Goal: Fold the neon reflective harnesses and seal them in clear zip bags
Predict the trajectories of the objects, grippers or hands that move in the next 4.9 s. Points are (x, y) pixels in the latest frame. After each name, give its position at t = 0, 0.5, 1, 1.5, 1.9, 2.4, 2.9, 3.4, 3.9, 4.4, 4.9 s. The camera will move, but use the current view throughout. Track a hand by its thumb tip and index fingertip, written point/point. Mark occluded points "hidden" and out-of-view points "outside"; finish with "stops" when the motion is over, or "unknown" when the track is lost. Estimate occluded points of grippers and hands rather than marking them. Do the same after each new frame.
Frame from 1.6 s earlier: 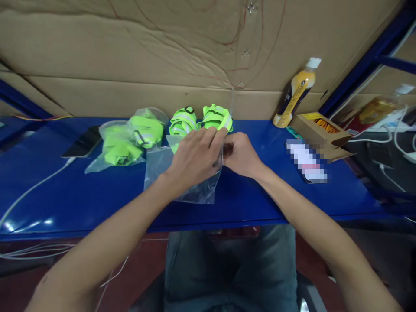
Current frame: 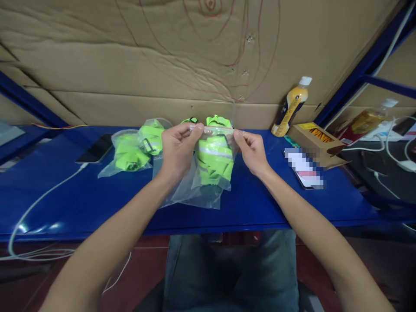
neon reflective harness: (215, 159) (216, 161) (217, 162) (218, 163) (219, 164) (220, 164) (220, 163) (220, 163) (226, 147) (217, 142) (218, 142)
clear zip bag: (214, 156) (215, 158) (216, 159) (218, 160) (218, 161) (219, 162) (219, 161) (220, 160) (226, 146) (218, 139) (219, 139)
left hand: (207, 124)/(207, 134) (216, 131)/(214, 132) (216, 131)/(213, 133) (216, 131)/(213, 138) (218, 132)/(216, 137) (217, 132)/(219, 140) (219, 132)/(218, 138) (212, 128)/(211, 137) (235, 161)/(228, 142) (224, 142)/(221, 135) (228, 153)/(222, 136)
right hand: (232, 130)/(226, 144) (227, 134)/(226, 138) (225, 135)/(227, 136) (224, 135)/(226, 136) (224, 137)/(226, 139) (223, 138)/(225, 138) (224, 138)/(226, 139) (226, 136)/(227, 139) (239, 124)/(238, 127) (219, 142)/(221, 136) (221, 139)/(221, 136)

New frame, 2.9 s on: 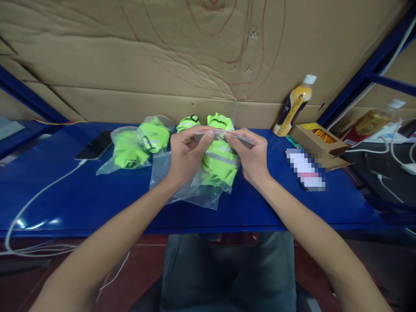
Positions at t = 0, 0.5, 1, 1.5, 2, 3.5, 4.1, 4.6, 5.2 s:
neon reflective harness: (220, 163) (220, 162) (226, 146) (217, 141) (218, 140) (148, 110) (164, 132) (164, 131) (156, 131)
clear zip bag: (219, 160) (219, 160) (226, 145) (218, 137) (219, 138) (146, 105) (162, 129) (163, 128) (156, 128)
clear zip bag: (203, 192) (203, 192) (203, 192) (203, 192) (203, 192) (203, 192) (203, 192) (201, 179) (212, 145)
left hand: (219, 130)/(219, 136) (212, 126)/(211, 135) (235, 160)/(228, 141) (224, 141)/(221, 134) (228, 153)/(223, 135) (165, 114)/(126, 85) (174, 131)/(157, 113) (181, 127)/(159, 109) (223, 164)/(207, 109)
right hand: (225, 136)/(226, 138) (226, 135)/(228, 138) (240, 122)/(239, 125) (219, 141)/(222, 134) (221, 137)/(222, 135) (226, 139)/(224, 142) (220, 150)/(218, 154) (227, 159)/(226, 160) (235, 140)/(234, 142)

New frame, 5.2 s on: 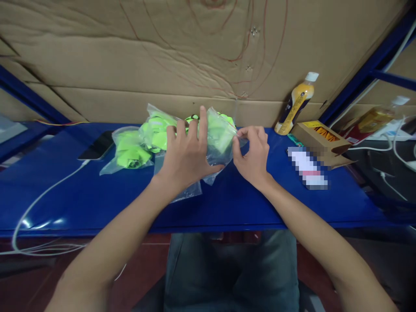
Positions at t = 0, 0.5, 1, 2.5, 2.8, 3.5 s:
clear zip bag: (214, 144) (210, 128) (214, 128) (182, 110) (187, 115) (200, 157)
neon reflective harness: (223, 129) (223, 129) (223, 129) (218, 133) (217, 122) (214, 80)
left hand: (225, 163)/(208, 108) (231, 148)/(199, 98) (226, 145)/(200, 100) (195, 129)/(169, 90) (199, 138)/(179, 100) (230, 74)/(231, 79)
right hand: (237, 139)/(236, 141) (226, 143)/(228, 146) (226, 142)/(227, 143) (209, 132)/(220, 131) unknown

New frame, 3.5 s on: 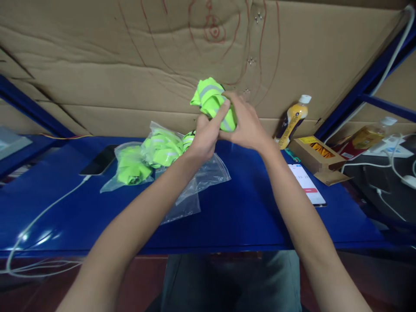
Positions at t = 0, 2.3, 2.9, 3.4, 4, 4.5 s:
neon reflective harness: (214, 104) (242, 141) (229, 129) (224, 133) (235, 124) (229, 124)
left hand: (229, 100)/(230, 104) (231, 127)/(244, 119) (226, 111)/(222, 116) (218, 97)/(215, 112) (232, 104)/(221, 104) (211, 80)/(205, 89)

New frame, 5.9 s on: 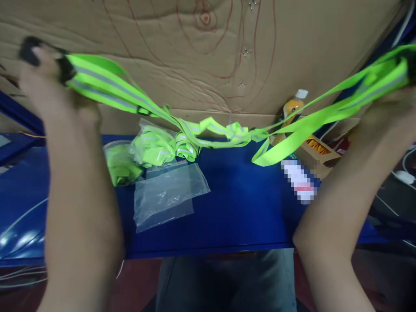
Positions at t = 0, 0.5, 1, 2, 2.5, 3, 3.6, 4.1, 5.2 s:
neon reflective harness: hidden hidden (218, 156) (219, 149) (219, 149) (218, 138) (213, 136) (215, 126) (213, 128)

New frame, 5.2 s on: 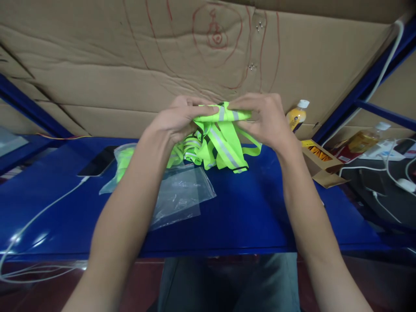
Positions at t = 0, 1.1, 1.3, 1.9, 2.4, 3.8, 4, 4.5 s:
neon reflective harness: (222, 134) (235, 136) (228, 134) (224, 140) (216, 130) (238, 131) (244, 137) (244, 118)
left hand: (225, 112)/(217, 109) (237, 104)/(229, 125) (234, 123)/(227, 111) (230, 136)/(235, 114) (222, 98)/(211, 120) (231, 97)/(242, 89) (232, 106)/(247, 94) unknown
right hand: (233, 121)/(224, 116) (244, 120)/(241, 119) (233, 134)/(225, 122) (227, 145)/(240, 139) (226, 125)/(223, 119) (241, 153)/(248, 144) (248, 153)/(251, 146) (243, 131)/(252, 128)

